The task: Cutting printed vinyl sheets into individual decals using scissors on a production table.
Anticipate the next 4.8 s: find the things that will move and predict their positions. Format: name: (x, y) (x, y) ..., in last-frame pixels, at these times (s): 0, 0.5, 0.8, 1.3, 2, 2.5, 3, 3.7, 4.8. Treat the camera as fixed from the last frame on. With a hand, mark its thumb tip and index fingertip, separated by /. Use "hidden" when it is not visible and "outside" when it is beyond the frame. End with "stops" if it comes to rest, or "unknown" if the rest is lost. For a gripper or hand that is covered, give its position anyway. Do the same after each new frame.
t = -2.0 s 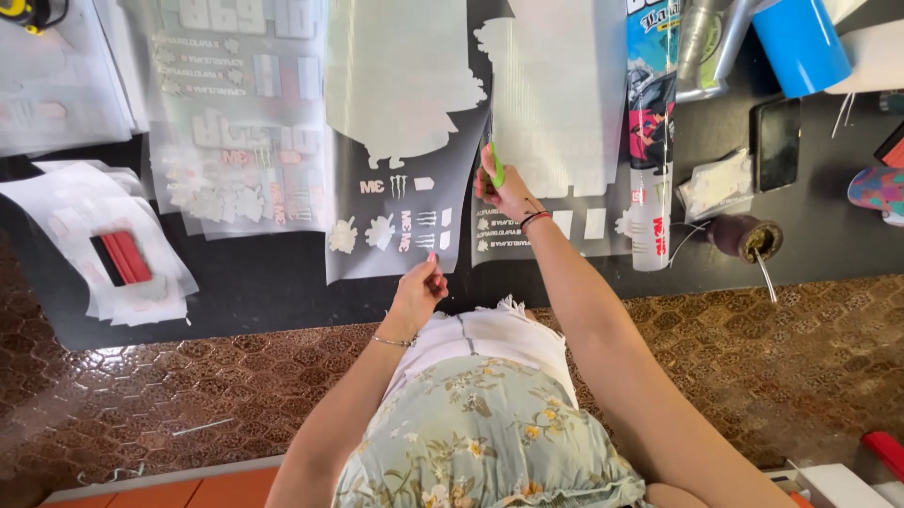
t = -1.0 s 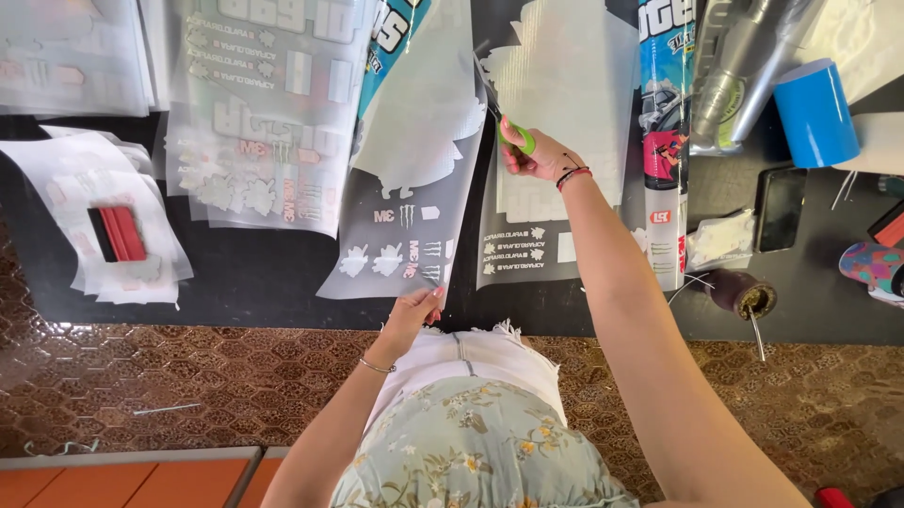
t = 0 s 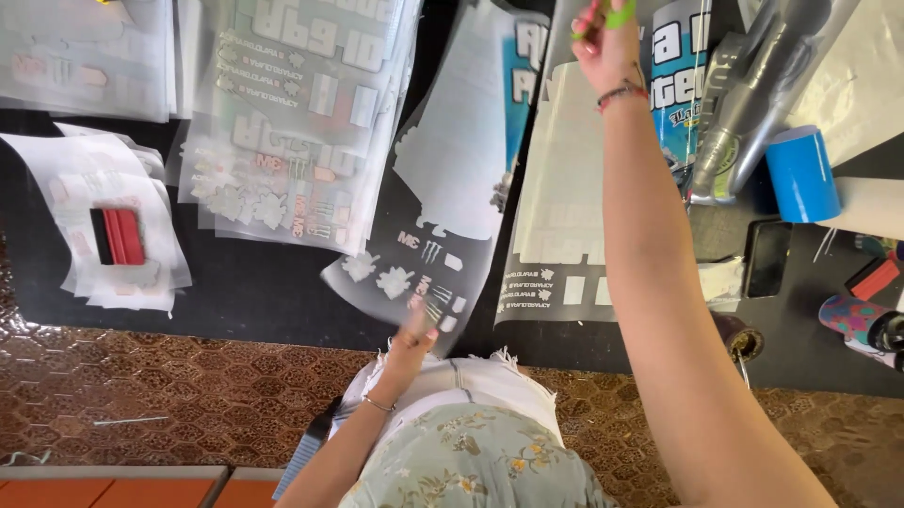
green-handled scissors: (610, 11) (641, 272) (663, 301) (646, 335) (654, 261) (635, 255) (524, 382) (496, 332) (509, 277)
vinyl sheet with large graphic and 3M logos: (452, 162) (429, 174) (291, 25) (343, 84) (297, 109) stops
vinyl sheet with large graphic and lettering: (565, 176) (565, 176) (565, 176) (565, 176) (571, 181) (464, 160) (450, 186) (446, 196) (442, 185)
curled vinyl sheet with large graphic: (681, 106) (681, 106) (681, 106) (681, 106) (664, 184) (609, 185) (593, 238) (590, 258) (622, 181)
left hand: (429, 332)/(431, 312) (272, 232)/(294, 199) outside (297, 228)/(289, 224) (496, 295)/(480, 287) (359, 270)/(359, 265) (356, 281)/(368, 274) (402, 280)/(401, 274) (466, 291)/(462, 308)
right hand: outside/(592, 13) (627, 264)/(601, 291) (645, 299)/(620, 325) (623, 326)/(609, 341) (631, 281)/(661, 284) (624, 263)/(643, 270) (511, 389)/(514, 405) (484, 334)/(481, 355) (500, 270)/(493, 298)

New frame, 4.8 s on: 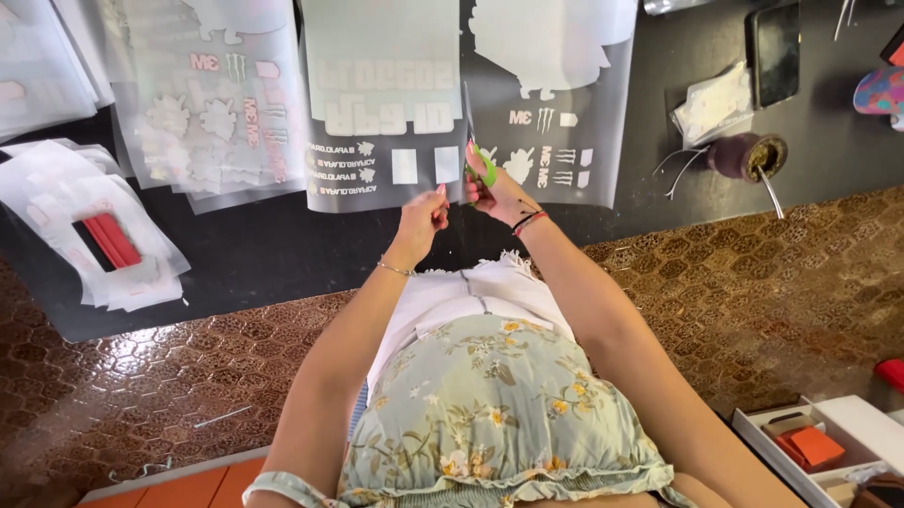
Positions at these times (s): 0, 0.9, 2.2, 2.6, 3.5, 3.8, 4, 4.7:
green-handled scissors: (476, 150) (468, 50) outside (581, 135) (584, 216) (580, 243) (581, 247) (649, 267)
vinyl sheet with large graphic and lettering: (381, 78) (370, 44) (380, 62) (348, 33) outside (149, 10) (170, 3) (233, 74)
curled vinyl sheet with large graphic: (548, 63) (548, 63) (548, 63) (548, 63) (548, 63) (548, 63) (548, 63) (574, 70)
left hand: (445, 186)/(447, 205) (435, 194)/(438, 214) (406, 253)/(412, 245) (268, 23)/(285, 10) (218, 147)/(221, 134) (243, 157)/(246, 146) (234, 147)/(239, 151) (502, 90)/(489, 92)
right hand: (463, 143)/(468, 178) (454, 20)/(454, 68) outside (559, 136)/(555, 174) (564, 218)/(561, 244) (561, 238)/(563, 269) (557, 253)/(557, 286) (627, 280)/(637, 301)

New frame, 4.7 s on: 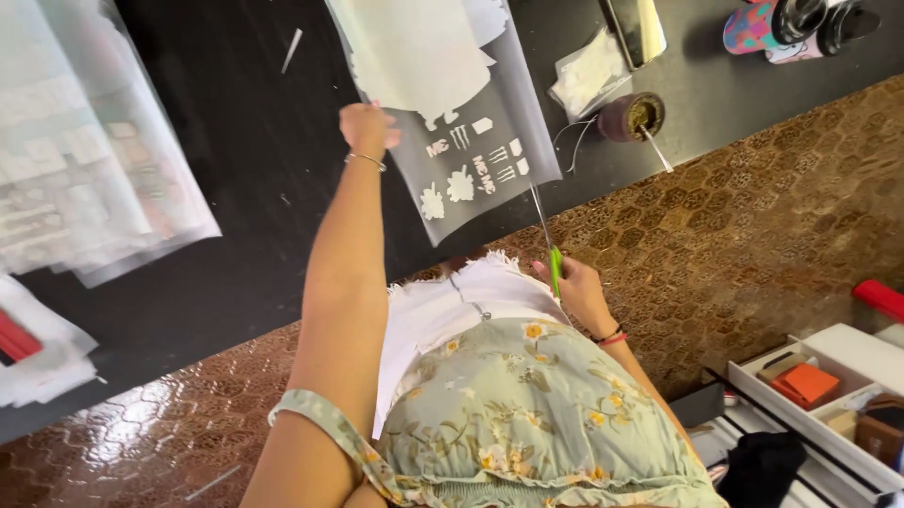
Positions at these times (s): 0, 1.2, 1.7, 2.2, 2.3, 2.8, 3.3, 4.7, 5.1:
green-handled scissors: (551, 248) (449, 214) (444, 217) (442, 186) (442, 178) (436, 98) (500, 147) (455, 199) (354, 137)
vinyl sheet with large graphic and lettering: (64, 127) (64, 127) (64, 127) (64, 127) (64, 127) (64, 127) (64, 127) outside (153, 165)
curled vinyl sheet with large graphic: (431, 71) (294, 155) (298, 134) (293, 127) (292, 127) (277, 138) (303, 132) (329, 41) (329, 41)
left hand: (386, 103)/(375, 107) (366, 194)/(372, 189) (392, 173)/(407, 186) (418, 178)/(422, 194) (419, 178)/(423, 195) (406, 210)/(410, 232) (420, 204)/(423, 221) (166, 198)/(171, 197) (390, 190)/(392, 185)
right hand: (532, 266)/(548, 284) (430, 220)/(439, 248) (428, 222)/(444, 247) (426, 181)/(436, 214) (427, 174)/(437, 208) (422, 93)/(431, 135) (479, 156)/(493, 162) (440, 212)/(446, 218) (348, 166)/(361, 169)

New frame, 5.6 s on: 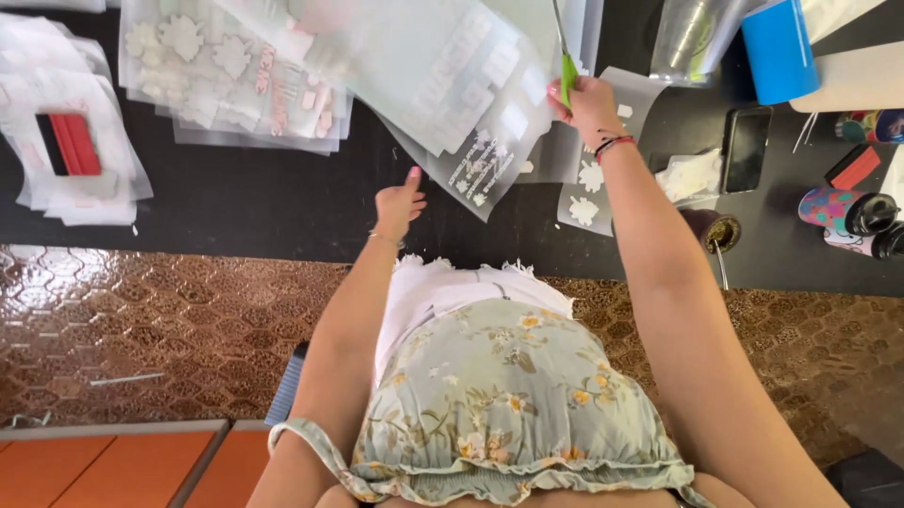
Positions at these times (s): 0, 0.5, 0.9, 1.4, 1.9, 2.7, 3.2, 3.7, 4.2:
green-handled scissors: (565, 59) (584, 209) (524, 222) (515, 200) (509, 207) (507, 209) (511, 187) (509, 163) (546, 74)
vinyl sheet with large graphic and lettering: (403, 56) (418, 46) (428, 61) (429, 62) (428, 66) (419, 73) (409, 82) (390, 80) (379, 103)
left hand: (417, 170)/(418, 191) (447, 130)/(452, 133) (488, 150)/(492, 149) (489, 154)/(494, 155) (480, 148)/(487, 154) (491, 160)/(484, 180) (485, 171)/(476, 188) (481, 168)/(469, 191) (453, 207)/(438, 233)
right hand: (550, 86)/(554, 89) (588, 207)/(554, 236) (524, 219)/(504, 254) (503, 198)/(493, 231) (491, 210)/(491, 238) (489, 206)/(490, 234) (499, 179)/(495, 214) (500, 157)/(494, 192) (539, 64)/(526, 105)

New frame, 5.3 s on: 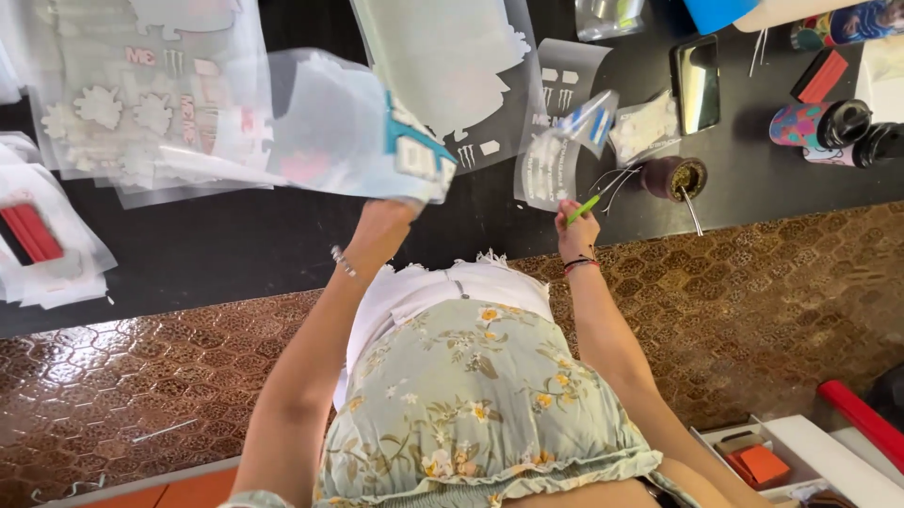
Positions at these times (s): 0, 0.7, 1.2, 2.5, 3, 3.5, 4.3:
green-handled scissors: (590, 203) (513, 183) (588, 162) (557, 139) (540, 164) (528, 158) (495, 94)
vinyl sheet with large graphic and lettering: (339, 134) (355, 122) (410, 127) (472, 55) (396, 60) (394, 64) (399, 68)
vinyl strip with flags and text: (565, 152) (570, 177) (570, 177) (570, 177) (551, 177) (535, 164) (529, 128)
left hand: (402, 224)/(403, 224) (409, 199)/(404, 186) (407, 89)/(394, 41) (393, 19)/outside (308, 20)/(313, 29) (318, 60)/(322, 65) (326, 64)/(323, 71)
right hand: (563, 198)/(572, 201) (493, 190)/(501, 185) (571, 170)/(579, 164) (545, 157)/(554, 159) (534, 177)/(549, 179) (531, 183)/(537, 174) (496, 111)/(499, 93)

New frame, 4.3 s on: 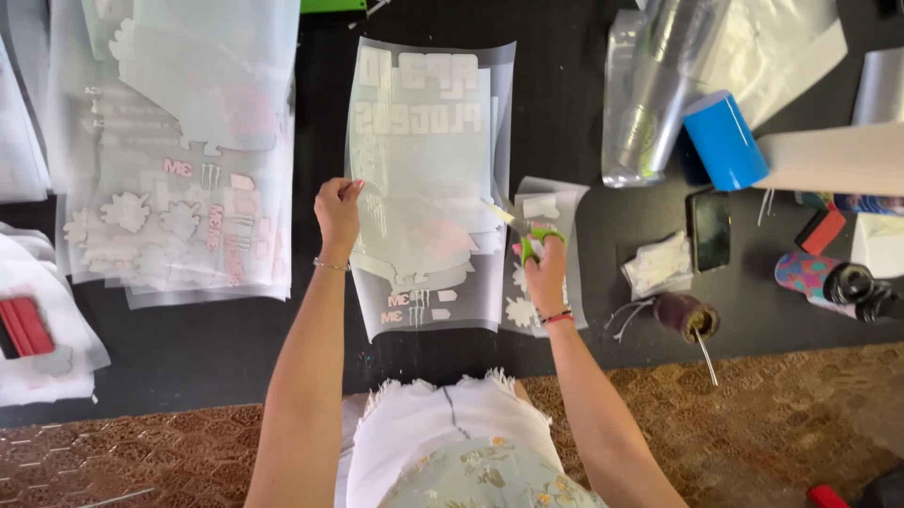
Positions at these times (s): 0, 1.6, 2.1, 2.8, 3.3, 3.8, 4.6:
green-handled scissors: (525, 233) (506, 226) (505, 233) (503, 231) (504, 230) (448, 280) (620, 266)
vinyl sheet with large graphic and 3M logos: (198, 85) (198, 85) (198, 85) (198, 85) (193, 85) (249, 122) (380, 185)
left hand: (360, 185)/(356, 189) (323, 323)/(297, 295) unknown
right hand: (524, 249)/(529, 233) (496, 231)/(506, 220) (493, 228)/(502, 219) (495, 228)/(495, 230) (493, 226)/(500, 233) (435, 301)/(424, 287) (584, 266)/(568, 283)

